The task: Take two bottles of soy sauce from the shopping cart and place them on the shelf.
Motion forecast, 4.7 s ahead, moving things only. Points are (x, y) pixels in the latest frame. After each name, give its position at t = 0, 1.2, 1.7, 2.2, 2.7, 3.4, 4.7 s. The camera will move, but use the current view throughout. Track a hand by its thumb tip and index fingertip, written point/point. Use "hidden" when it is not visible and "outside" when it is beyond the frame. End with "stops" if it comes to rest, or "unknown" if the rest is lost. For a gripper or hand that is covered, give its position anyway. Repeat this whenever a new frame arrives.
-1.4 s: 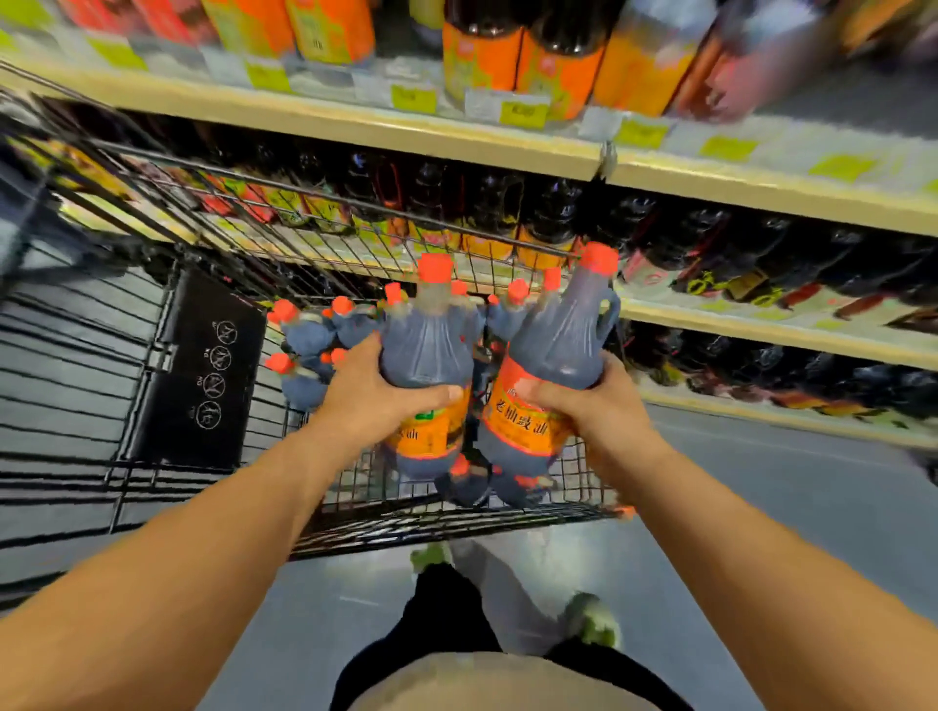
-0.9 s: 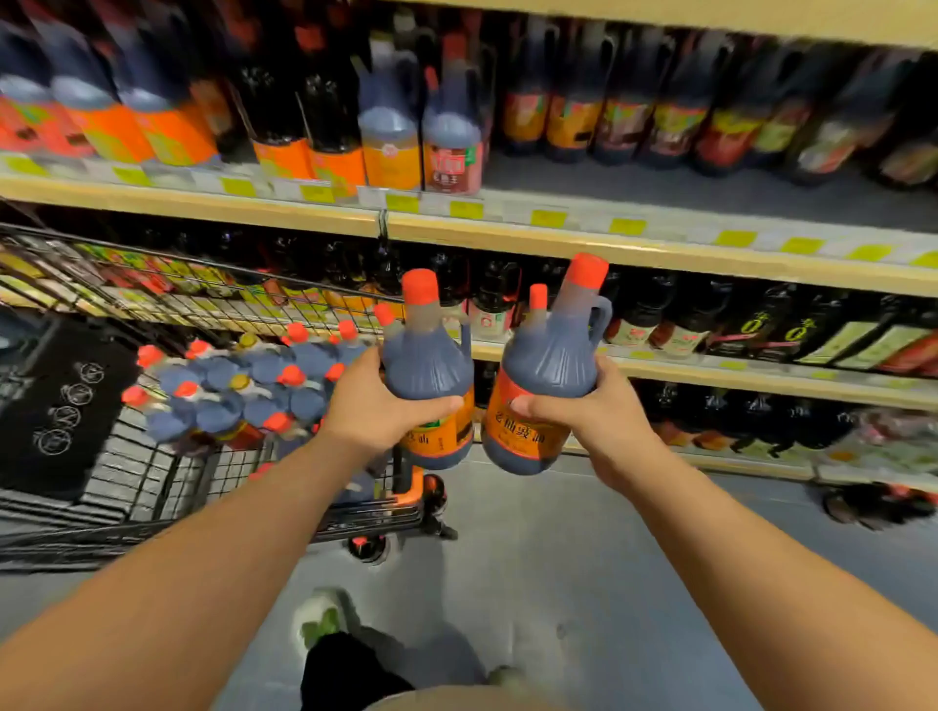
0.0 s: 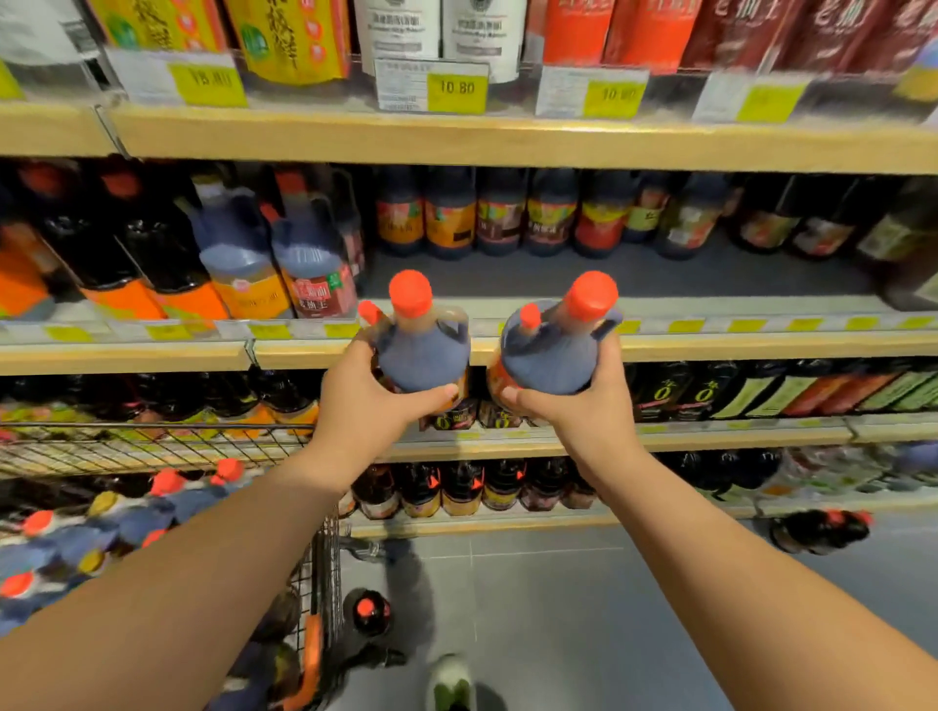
orange-label soy sauce bottle: (422, 352) (428, 253) (407, 251) (389, 258) (380, 256) (380, 256) (382, 275)
orange-label soy sauce bottle: (550, 352) (502, 252) (486, 249) (463, 243) (438, 237) (413, 223) (420, 232)
left hand: (452, 386)/(405, 325) (458, 277)/(416, 245) (444, 280)/(382, 255) (424, 290)/(358, 272) (421, 292)/(348, 274) (402, 303)/(348, 278) (411, 429)/(401, 428)
right hand: (508, 391)/(559, 328) (475, 289)/(511, 246) (467, 294)/(504, 264) (452, 291)/(487, 259) (439, 279)/(459, 272) (408, 312)/(424, 252) (471, 407)/(458, 399)

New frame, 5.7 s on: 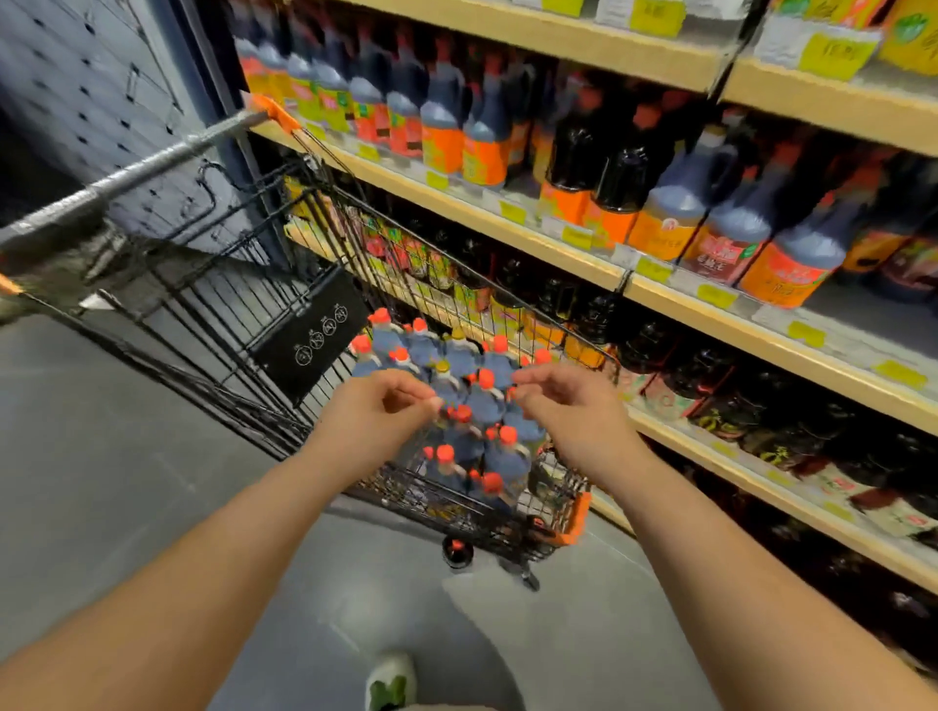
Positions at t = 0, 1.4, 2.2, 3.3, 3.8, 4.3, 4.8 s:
orange-label soy sauce bottle: (446, 472) (446, 472) (430, 433) (461, 367) (507, 385) (536, 418) (538, 419)
left hand: (437, 400)/(433, 404) (422, 362)/(420, 361) (420, 394)/(425, 386) (416, 398)/(432, 370) (438, 411)/(470, 379) (457, 438)/(457, 408) (456, 470)/(465, 435)
right hand: (522, 393)/(511, 388) (450, 424)/(454, 417) (432, 429)/(442, 429) (437, 342)/(473, 376) (480, 373)/(535, 383) (513, 408)/(560, 418) (515, 414)/(554, 422)

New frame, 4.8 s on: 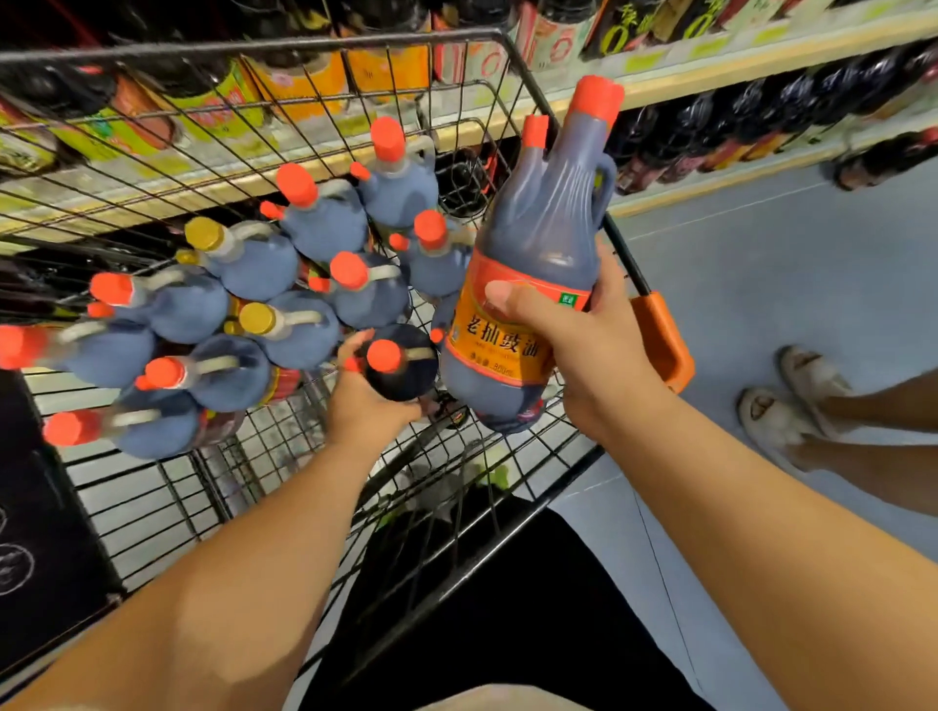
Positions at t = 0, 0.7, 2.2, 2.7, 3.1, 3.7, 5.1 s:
orange-label soy sauce bottle: (525, 271) (531, 304) hidden hidden hidden outside outside
orange-label soy sauce bottle: (399, 364) (372, 377) outside outside outside outside outside
left hand: (430, 409)/(384, 352) (419, 416)/(351, 359) outside unknown
right hand: (495, 306)/(537, 245) (469, 335)/(522, 279) outside unknown

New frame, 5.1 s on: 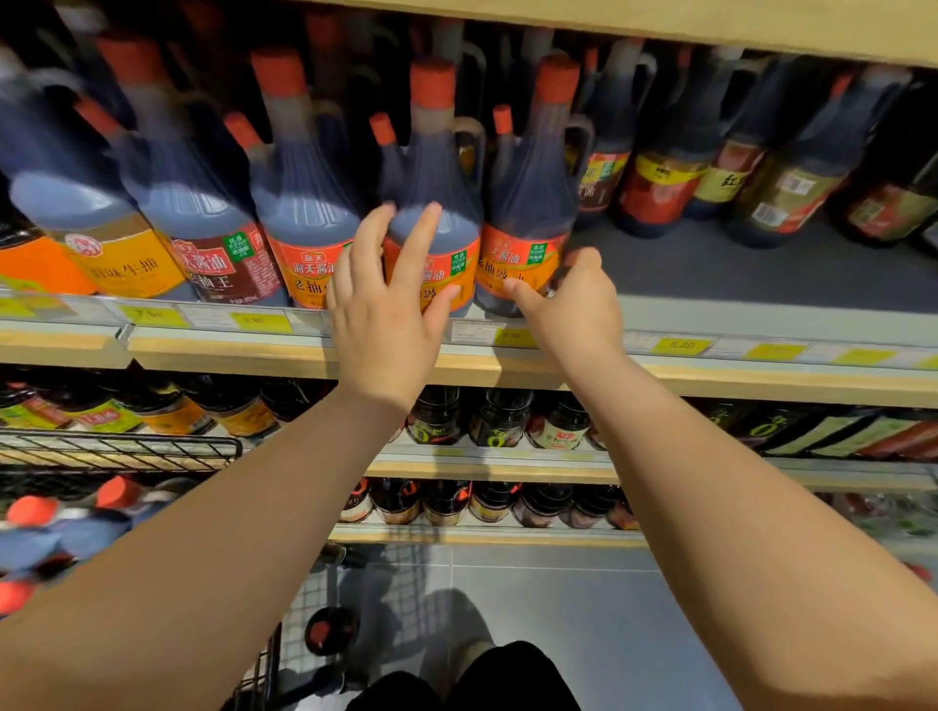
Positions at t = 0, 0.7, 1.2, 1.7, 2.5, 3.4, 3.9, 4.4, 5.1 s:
orange-label soy sauce bottle: (529, 205) (476, 159) (457, 149) (457, 149) hidden hidden hidden hidden hidden
orange-label soy sauce bottle: (434, 205) (426, 207) (423, 244) stops
left hand: (451, 280)/(425, 207) (434, 284)/(409, 213) (406, 325)/(396, 260) (344, 536)/(359, 485) outside outside outside outside outside
right hand: (509, 277)/(559, 269) (466, 294)/(492, 211) (469, 299)/(474, 266) (415, 549)/(420, 502) outside outside outside outside outside

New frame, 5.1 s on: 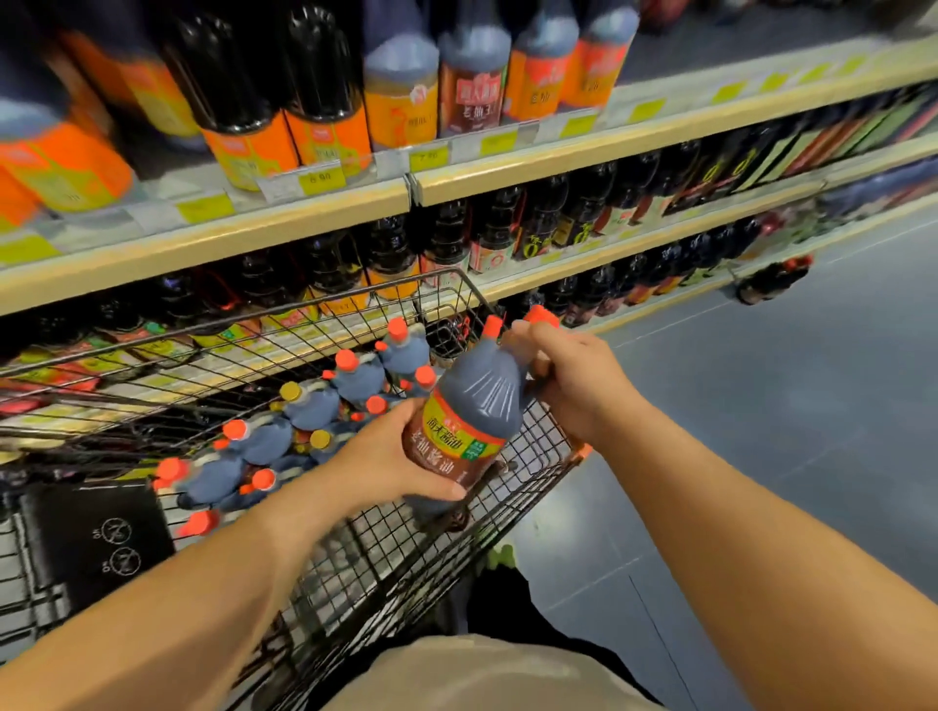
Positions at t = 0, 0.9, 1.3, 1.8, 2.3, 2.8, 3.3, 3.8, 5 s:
brown-label soy sauce bottle: (469, 413) (568, 395) (563, 377) (541, 380) (534, 386) (566, 397) (772, 370) outside outside
brown-label soy sauce bottle: (457, 437) (457, 437) (457, 437) (447, 441) (444, 441) (434, 423) (555, 357) (770, 271) (730, 43)
left hand: (466, 488)/(449, 406) (467, 480)/(448, 447) (468, 473)/(437, 434) (455, 449)/(449, 439) (474, 464)/(428, 433) (459, 441)/(422, 404) (609, 395)/(538, 335) (849, 311)/(754, 249) (788, 61)/(733, 32)
right hand: (513, 327)/(512, 345) (532, 410)/(560, 387) (536, 392)/(551, 373) (513, 403)/(536, 381) (509, 409)/(535, 385) (527, 421)/(563, 388) (691, 400)/(730, 342) (925, 322)/outside (799, 48)/outside

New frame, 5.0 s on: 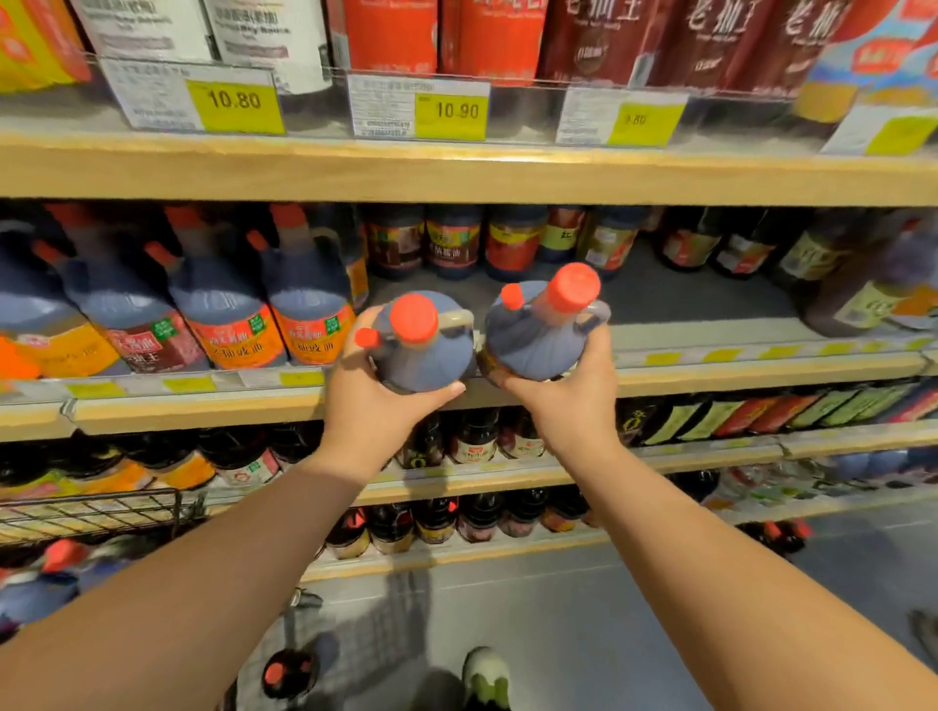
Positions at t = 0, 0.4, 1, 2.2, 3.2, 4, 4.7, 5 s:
brown-label soy sauce bottle: (536, 331) (527, 305) (498, 287) (446, 265) (421, 245) hidden hidden hidden
brown-label soy sauce bottle: (421, 342) (422, 314) (421, 288) (391, 288) (390, 299) (390, 299) (390, 299) hidden
left hand: (463, 384)/(415, 334) (459, 346)/(409, 293) (458, 313)/(398, 288) (406, 347)/(374, 288) (375, 373)/(357, 324) (251, 603)/(253, 582) outside unknown
right hand: (494, 368)/(552, 316) (487, 338)/(544, 294) (468, 322)/(521, 289) (429, 315)/(466, 281) (429, 340)/(425, 317) (360, 619)/(345, 591) outside outside

